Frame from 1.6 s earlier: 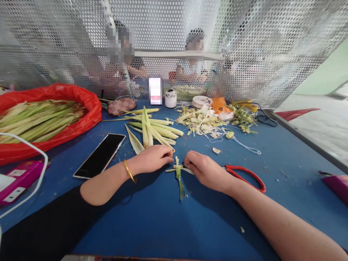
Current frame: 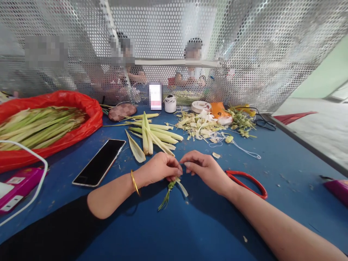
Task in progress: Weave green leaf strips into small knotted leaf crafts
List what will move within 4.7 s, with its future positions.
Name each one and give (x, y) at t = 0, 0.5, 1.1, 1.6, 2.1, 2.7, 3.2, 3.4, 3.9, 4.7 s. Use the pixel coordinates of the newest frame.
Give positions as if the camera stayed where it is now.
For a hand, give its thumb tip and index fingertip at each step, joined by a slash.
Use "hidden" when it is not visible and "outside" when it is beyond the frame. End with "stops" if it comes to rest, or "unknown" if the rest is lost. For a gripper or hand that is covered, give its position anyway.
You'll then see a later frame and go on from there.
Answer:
small knotted green leaf craft: (172, 184) (172, 184) (174, 182) (175, 179) (175, 179) (178, 176) (177, 171) (176, 168) (176, 170) (180, 163)
left hand: (182, 173)/(181, 174) (184, 173)/(179, 169) (185, 169)/(177, 166) (180, 171)/(178, 167) (177, 166)/(182, 166) (179, 164)/(184, 163) (176, 160)/(182, 157) (172, 158)/(179, 153) (172, 155)/(177, 149) (174, 165)/(176, 164)
right hand: (186, 165)/(182, 167) (185, 170)/(181, 173) (187, 170)/(185, 176) (190, 168)/(178, 162) (188, 168)/(179, 160) (185, 167)/(181, 161) (194, 166)/(182, 157) (195, 168)/(181, 157) (193, 170)/(180, 161) (197, 148)/(191, 145)

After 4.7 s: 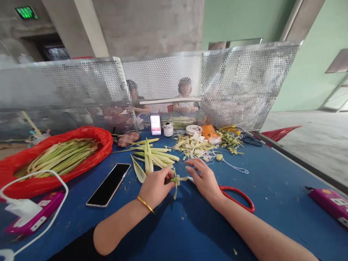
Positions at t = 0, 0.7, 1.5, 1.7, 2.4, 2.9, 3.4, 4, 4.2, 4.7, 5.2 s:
small knotted green leaf craft: (176, 181) (176, 179) (178, 187) (179, 185) (174, 184) (173, 184) (170, 181) (167, 176) (165, 175) (161, 171) (165, 175)
scissors with red and yellow handles: (232, 194) (232, 194) (232, 194) (232, 194) (232, 194) (232, 194) (232, 194) (214, 194) (200, 192) (187, 189) (187, 189)
left hand: (172, 183)/(172, 181) (182, 182)/(182, 183) (184, 188)/(186, 194) (185, 187)/(186, 192) (179, 178)/(179, 185) (177, 183)/(177, 188) (176, 178)/(176, 184) (172, 173)/(172, 178) (169, 169)/(170, 174) (164, 164)/(163, 171) (167, 167)/(169, 173)
right hand: (188, 166)/(184, 164) (182, 176)/(181, 181) (176, 180)/(179, 183) (179, 178)/(182, 180) (183, 173)/(185, 174) (182, 182)/(180, 188) (204, 177)/(203, 177) (221, 207)/(210, 181) (200, 195)/(196, 189) (186, 192)/(185, 198) (181, 193)/(182, 197)

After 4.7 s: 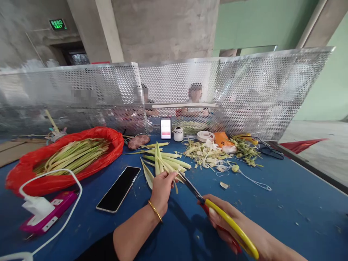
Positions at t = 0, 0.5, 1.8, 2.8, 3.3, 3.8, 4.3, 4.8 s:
small knotted green leaf craft: (175, 179) (179, 184) (191, 187) (198, 189) (196, 191) (197, 193) (179, 179) (175, 175)
scissors with red and yellow handles: (209, 205) (210, 206) (228, 186) (218, 185) (213, 183) (213, 187) (215, 187) (213, 192)
left hand: (178, 171)/(177, 179) (182, 175)/(183, 182) (199, 187)/(193, 188) (201, 188)/(199, 191) (199, 188)/(199, 193) (201, 195)/(202, 189) (184, 171)/(184, 169) (178, 168)/(179, 166)
right hand: (208, 208)/(203, 213) (201, 208)/(199, 211) (215, 185)/(215, 175) (205, 183)/(207, 173) (203, 186)/(205, 174) (201, 190)/(203, 177) (204, 193)/(203, 175) (204, 197)/(200, 179)

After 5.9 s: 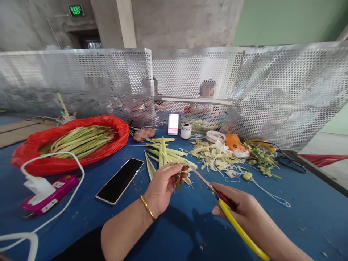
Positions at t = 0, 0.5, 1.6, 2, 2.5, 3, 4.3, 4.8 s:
small knotted green leaf craft: (180, 174) (180, 172) (189, 184) (189, 184) (190, 182) (192, 181) (208, 195) (205, 203)
scissors with red and yellow handles: (222, 201) (222, 203) (225, 204) (224, 204) (225, 203) (229, 197) (227, 217) (227, 217)
left hand: (182, 166)/(184, 165) (181, 164)/(183, 162) (192, 179)/(193, 190) (192, 180)/(190, 191) (193, 177)/(194, 187) (193, 178)/(193, 186) (202, 185)/(205, 191) (207, 190)/(202, 198)
right hand: (210, 205)/(206, 187) (210, 205)/(205, 195) (216, 210)/(211, 186) (215, 211)/(209, 188) (220, 208)/(211, 190) (220, 201)/(215, 183) (203, 201)/(210, 217) (202, 210)/(208, 223)

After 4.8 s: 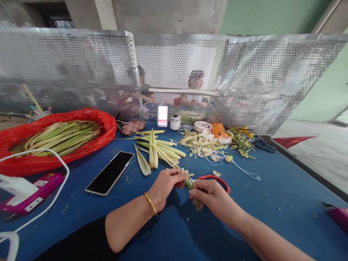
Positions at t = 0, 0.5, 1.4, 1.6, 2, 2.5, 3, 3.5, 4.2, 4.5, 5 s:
small knotted green leaf craft: (190, 184) (191, 175) hidden hidden hidden hidden hidden hidden hidden hidden hidden
scissors with red and yellow handles: (209, 182) (209, 182) (209, 182) (202, 188) (201, 187) (217, 167) (215, 169) stops
wide pale green husk leaf: (142, 161) (142, 161) (142, 161) (142, 161) (142, 161) (142, 161) (142, 161) (142, 161) (180, 172) (187, 167) (198, 181)
left hand: (192, 173)/(188, 181) (190, 169)/(188, 173) (190, 182)/(191, 182) (187, 178)/(189, 179) (161, 147)/(160, 149) (149, 145)/(150, 145) (135, 144)/(136, 148) (139, 151)/(138, 154) (171, 159)/(172, 163) (167, 155)/(167, 159) (186, 178)/(185, 174)
right hand: (187, 190)/(192, 200) (191, 181)/(196, 189) (206, 164)/(207, 165) (211, 193)/(204, 187) (219, 195)/(201, 180) (224, 172)/(221, 160) (191, 171)/(189, 168) (150, 167)/(149, 168) (189, 175)/(194, 182) (193, 170)/(197, 173) (201, 175)/(203, 179)

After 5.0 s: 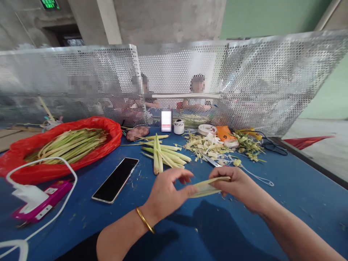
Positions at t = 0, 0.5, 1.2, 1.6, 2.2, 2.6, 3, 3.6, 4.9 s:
wide pale green husk leaf: (206, 188) (200, 204) (199, 208) (199, 208) (195, 210) (197, 212) (194, 215) (187, 220) (191, 200)
thin pale leaf strip: hidden hidden hidden hidden hidden hidden hidden (201, 203) (248, 195)
left hand: (193, 184)/(192, 180) (209, 213)/(210, 215) (196, 188)/(197, 192) (197, 188)/(199, 190) (198, 188)/(200, 188) (197, 188)/(199, 185) (195, 187)/(196, 188) (194, 186)/(193, 192) (189, 181)/(189, 187)
right hand: (209, 182)/(211, 185) (200, 176)/(201, 178) (193, 188)/(199, 195) (194, 189)/(200, 196) (196, 190)/(198, 196) (195, 188)/(199, 197) (196, 190)/(199, 199) (195, 189)/(201, 201) (260, 184)/(255, 198)

